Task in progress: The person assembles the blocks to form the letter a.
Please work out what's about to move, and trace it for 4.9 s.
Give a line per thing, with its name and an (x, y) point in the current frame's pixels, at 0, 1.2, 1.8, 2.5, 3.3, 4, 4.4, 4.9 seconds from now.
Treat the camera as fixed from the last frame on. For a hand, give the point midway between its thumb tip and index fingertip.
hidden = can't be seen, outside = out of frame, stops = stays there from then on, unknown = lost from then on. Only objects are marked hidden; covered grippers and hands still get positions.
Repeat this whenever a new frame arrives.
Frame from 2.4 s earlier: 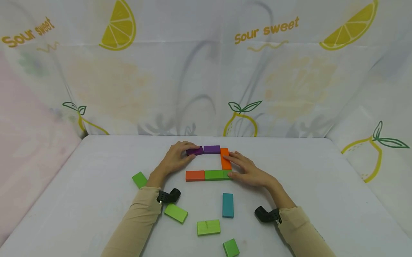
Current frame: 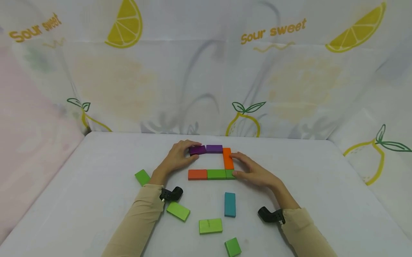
teal block: (230, 204) (230, 204) (231, 205) (230, 205) (232, 200) (232, 195) (232, 192) (232, 190)
right hand: (227, 166) (243, 184) (232, 210) (230, 212) (234, 206) (235, 200) (234, 197) (233, 196)

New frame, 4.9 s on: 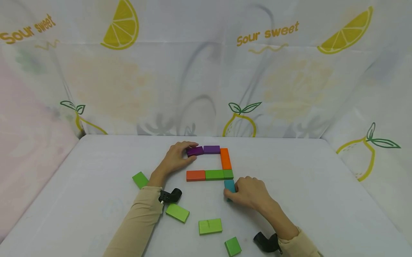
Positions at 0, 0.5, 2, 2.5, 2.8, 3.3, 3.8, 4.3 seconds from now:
left hand: (193, 152) (193, 152) (193, 150) (193, 150) (193, 150) (193, 144) (185, 147) (155, 165)
right hand: (232, 196) (232, 194) (230, 191) (229, 190) (230, 190) (232, 180) (226, 169) (225, 169)

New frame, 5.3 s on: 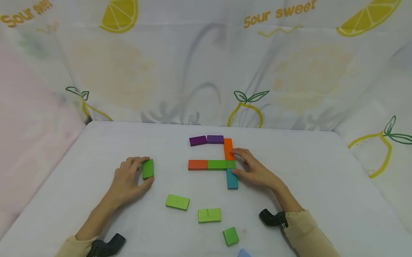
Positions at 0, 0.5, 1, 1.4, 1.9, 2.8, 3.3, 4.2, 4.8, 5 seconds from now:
green rectangular block: (148, 169) (149, 169) (152, 172) (156, 173) (163, 174) (174, 175) (178, 176) stops
left hand: (145, 169) (145, 166) (150, 169) (153, 171) (161, 172) (172, 174) (176, 175) stops

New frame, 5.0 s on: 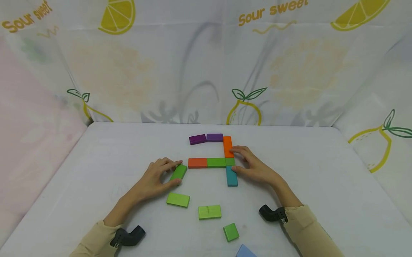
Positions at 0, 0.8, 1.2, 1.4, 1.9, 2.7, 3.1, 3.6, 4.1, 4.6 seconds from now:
lime green block: (178, 200) (178, 200) (178, 200) (178, 200) (178, 200) (178, 199) (178, 199) (181, 196) (182, 195) (184, 193)
left hand: (177, 173) (178, 173) (178, 172) (177, 170) (174, 186) (180, 201) (181, 202) (182, 202) (178, 199) (180, 195)

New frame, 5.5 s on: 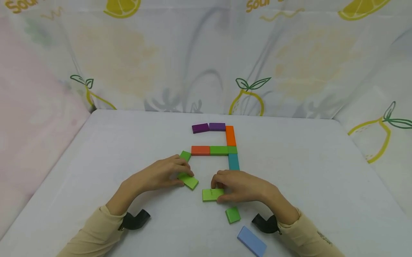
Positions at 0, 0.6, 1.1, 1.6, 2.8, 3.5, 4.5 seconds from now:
lime green block with dark mark: (213, 195) (213, 195) (213, 195) (213, 191) (213, 186) stops
right hand: (212, 197) (212, 198) (212, 197) (211, 194) (211, 189) (213, 186) (214, 185)

